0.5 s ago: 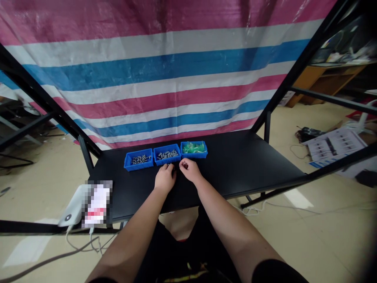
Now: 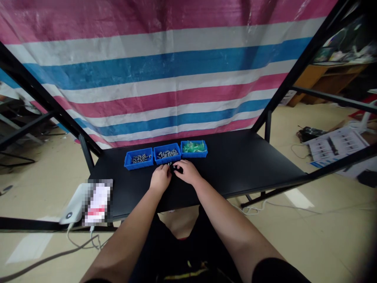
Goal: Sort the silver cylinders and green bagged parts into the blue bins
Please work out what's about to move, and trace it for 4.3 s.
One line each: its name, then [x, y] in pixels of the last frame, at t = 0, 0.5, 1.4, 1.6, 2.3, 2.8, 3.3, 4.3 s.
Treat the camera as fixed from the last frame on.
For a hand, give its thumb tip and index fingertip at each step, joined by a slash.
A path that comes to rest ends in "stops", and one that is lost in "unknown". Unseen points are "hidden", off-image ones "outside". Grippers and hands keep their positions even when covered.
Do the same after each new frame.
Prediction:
left hand: [168, 172]/[170, 172] [141, 157]/[141, 155] [145, 158]/[144, 156] [142, 161]/[144, 158] [152, 160]/[152, 159] [143, 172]/[141, 164] [142, 172]/[141, 163] [144, 174]/[143, 167]
right hand: [176, 170]/[174, 166] [178, 168]/[176, 167] [174, 172]/[170, 166] [173, 174]/[167, 170] [168, 179]/[165, 177] [153, 158]/[151, 156] [169, 169]/[168, 162] [154, 176]/[152, 176]

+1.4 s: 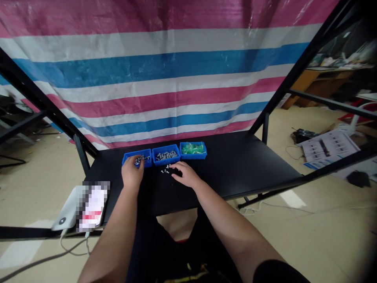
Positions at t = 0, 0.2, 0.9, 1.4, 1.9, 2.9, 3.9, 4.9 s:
blue plastic bin: [138, 158] [138, 158] [138, 158] [138, 158] [138, 158] [138, 158] [138, 158] [138, 167]
blue plastic bin: [166, 155] [166, 155] [166, 155] [166, 155] [166, 155] [166, 155] [166, 155] [168, 163]
pile of silver cylinders: [166, 156] [166, 156] [166, 156] [166, 156] [166, 156] [166, 156] [166, 156] [167, 164]
left hand: [144, 160]/[143, 158] [141, 163]/[143, 160] [151, 163]/[151, 161] [142, 175]/[140, 166] [141, 175]/[140, 165] [143, 176]/[142, 170] [139, 175]/[139, 170] [141, 175]/[137, 173]
right hand: [174, 175]/[170, 168] [172, 177]/[166, 172] [168, 182]/[164, 180] [152, 160]/[150, 159] [168, 172]/[167, 165] [153, 179]/[151, 179] [142, 162]/[140, 161] [168, 171]/[167, 169]

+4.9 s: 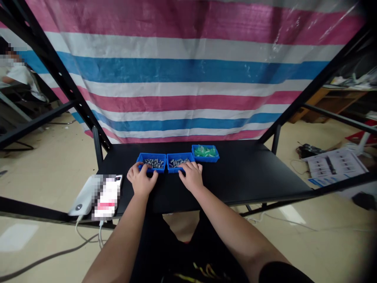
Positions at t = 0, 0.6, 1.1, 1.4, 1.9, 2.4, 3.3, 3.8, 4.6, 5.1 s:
blue plastic bin: [151, 163] [161, 175] [170, 178] [177, 180] [181, 180] [181, 180] stops
blue plastic bin: [180, 162] [198, 177] [204, 171] [192, 164] [181, 167] [181, 168] [181, 166] [180, 163] [182, 165] [184, 165]
pile of silver cylinders: [179, 163] [197, 177] [204, 172] [193, 165] [181, 167] [182, 172] stops
left hand: [154, 170]/[151, 168] [159, 179]/[153, 176] [167, 182]/[157, 168] [178, 185]/[162, 165] [177, 179]/[166, 162] [173, 176]/[165, 161] [181, 180]/[164, 162] [180, 179]/[162, 162] [181, 178]/[169, 163] [181, 178]/[174, 167]
right hand: [180, 170]/[180, 168] [205, 187]/[209, 183] [210, 183]/[213, 183] [199, 175]/[202, 174] [190, 178]/[193, 175] [193, 174]/[195, 162] [194, 168]/[194, 158] [191, 163]/[192, 157] [197, 167]/[197, 159] [198, 167]/[198, 159]

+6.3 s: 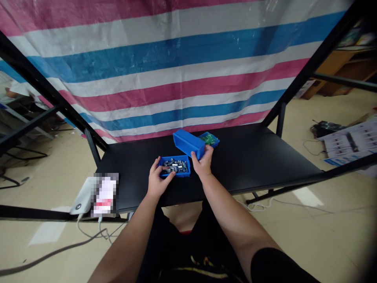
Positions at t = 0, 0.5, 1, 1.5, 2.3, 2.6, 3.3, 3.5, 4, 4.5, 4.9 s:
blue plastic bin: [174, 167] [174, 168] [173, 171] [173, 175] [172, 174] [171, 174] [173, 171] [171, 175] [173, 171] [172, 171] [171, 176]
blue plastic bin: [189, 144] [180, 148] [173, 158] [172, 166] [172, 163] [172, 163] [174, 159] [172, 163] [174, 159] [172, 160] [171, 166]
left hand: [173, 173]/[169, 169] [172, 173]/[165, 164] [166, 171]/[147, 157] [172, 180]/[158, 158] [162, 170]/[157, 157] [160, 169]/[157, 158] [151, 170]/[149, 158] [154, 171]/[152, 158] [157, 170]/[154, 158] [161, 170]/[157, 159] [149, 168]/[153, 160]
right hand: [193, 152]/[204, 146] [183, 158]/[192, 147] [185, 165]/[184, 154] [184, 186]/[183, 158] [178, 180]/[183, 156] [178, 181]/[182, 158] [179, 176]/[184, 156] [179, 177]/[183, 157] [178, 176]/[184, 156] [179, 177]/[183, 156] [179, 180]/[182, 160]

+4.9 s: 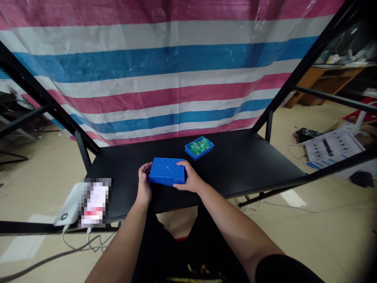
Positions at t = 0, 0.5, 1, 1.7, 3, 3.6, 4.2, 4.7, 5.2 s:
blue plastic bin: [167, 181] [168, 175] [168, 175] [169, 169] [167, 172] [161, 173] [169, 172] [169, 170] [168, 168]
blue plastic bin: [167, 170] [169, 164] [169, 163] [183, 155] [228, 159] stops
pile of silver cylinders: hidden hidden hidden [170, 168] [167, 170] [160, 170] hidden hidden hidden
left hand: [144, 173]/[148, 164] [146, 173]/[149, 165] [148, 173]/[150, 165] [156, 173]/[153, 165] [163, 177]/[155, 177] [160, 177]/[146, 169] [170, 185]/[158, 165] [168, 179]/[158, 166] [167, 175]/[156, 162]
right hand: [175, 185]/[178, 164] [174, 181]/[179, 161] [174, 181]/[179, 161] [184, 168]/[196, 153] [207, 172]/[217, 162] [168, 176]/[172, 166] [174, 167]/[173, 159] [176, 167]/[176, 163] [176, 165]/[177, 156]

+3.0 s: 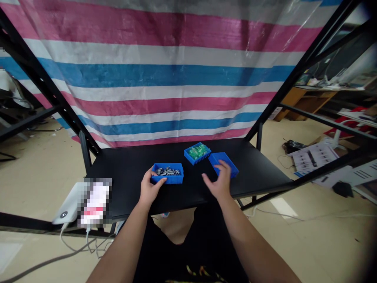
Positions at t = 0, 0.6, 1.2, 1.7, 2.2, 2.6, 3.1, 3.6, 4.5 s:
blue plastic bin: [167, 174] [162, 174] [169, 173] [169, 172] [169, 170] [168, 169] [168, 167] [167, 166] [167, 164]
left hand: [164, 178]/[156, 178] [161, 177]/[148, 170] [170, 185]/[160, 166] [169, 180]/[160, 168] [167, 176]/[157, 164] [166, 174]/[159, 164] [165, 169]/[158, 161] [164, 166]/[159, 161] [163, 162]/[158, 157]
right hand: [204, 175]/[214, 165] [169, 177]/[172, 168] [175, 169]/[174, 162] [177, 169]/[177, 165] [176, 167]/[177, 159] [172, 172]/[176, 162] [172, 167]/[175, 161] [172, 163]/[175, 158] [174, 158]/[178, 152]

